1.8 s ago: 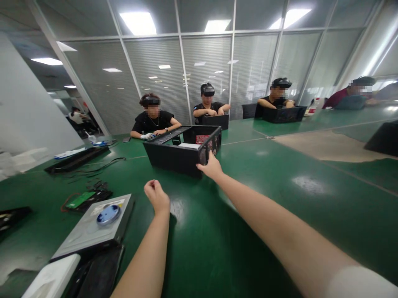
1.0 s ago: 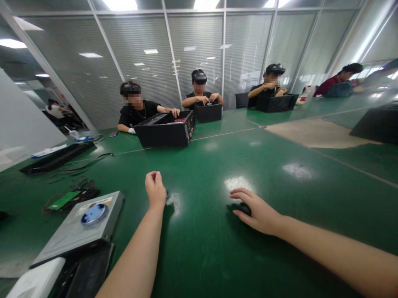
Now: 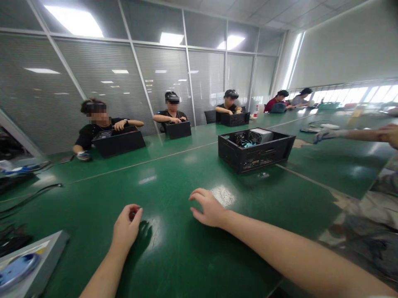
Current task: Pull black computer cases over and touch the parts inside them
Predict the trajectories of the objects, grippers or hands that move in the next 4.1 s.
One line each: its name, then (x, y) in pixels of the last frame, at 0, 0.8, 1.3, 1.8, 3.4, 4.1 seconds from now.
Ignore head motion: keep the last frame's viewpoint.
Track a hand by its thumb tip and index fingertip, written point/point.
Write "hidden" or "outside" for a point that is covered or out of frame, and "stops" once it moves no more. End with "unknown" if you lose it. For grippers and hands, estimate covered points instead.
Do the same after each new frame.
black computer case with light blue fan: (255, 149) hidden hidden (222, 182) (179, 246) (178, 249)
left hand: (143, 211)/(140, 210) (154, 212)/(151, 210) (151, 211)/(148, 208) (150, 210)/(146, 207) (118, 203)/(130, 200) (117, 202)/(134, 207)

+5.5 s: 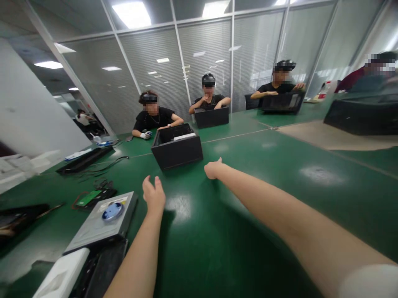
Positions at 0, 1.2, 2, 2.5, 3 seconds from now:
left hand: (156, 181)/(150, 178) (160, 177)/(162, 180) (96, 193)/(116, 187) (146, 163)/(178, 157) (203, 190)/(208, 184)

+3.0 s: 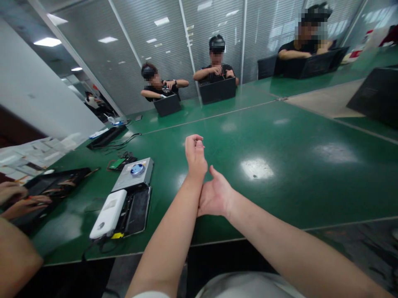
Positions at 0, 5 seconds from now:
black computer case with black fan: (376, 95) (229, 171)
right hand: (213, 165)/(186, 180) (327, 216)/(289, 181)

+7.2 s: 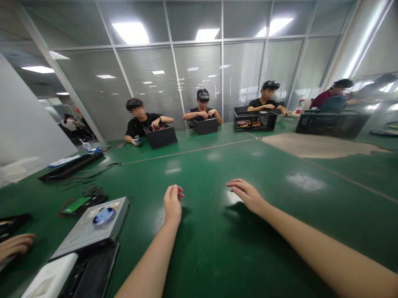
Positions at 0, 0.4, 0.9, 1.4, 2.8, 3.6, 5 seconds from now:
black computer case with grey power supply: hidden hidden hidden hidden outside outside (286, 165)
left hand: (175, 185)/(179, 189) (125, 162)/(136, 166) (118, 162)/(124, 165) (187, 163)/(201, 174) (181, 213)/(179, 216) (183, 213)/(181, 215) (182, 206)/(176, 213)
right hand: (233, 189)/(226, 188) (235, 191)/(231, 189) (231, 196)/(228, 194) (199, 194)/(176, 195) (215, 204)/(212, 208) (212, 213)/(208, 211) (240, 167)/(241, 161)

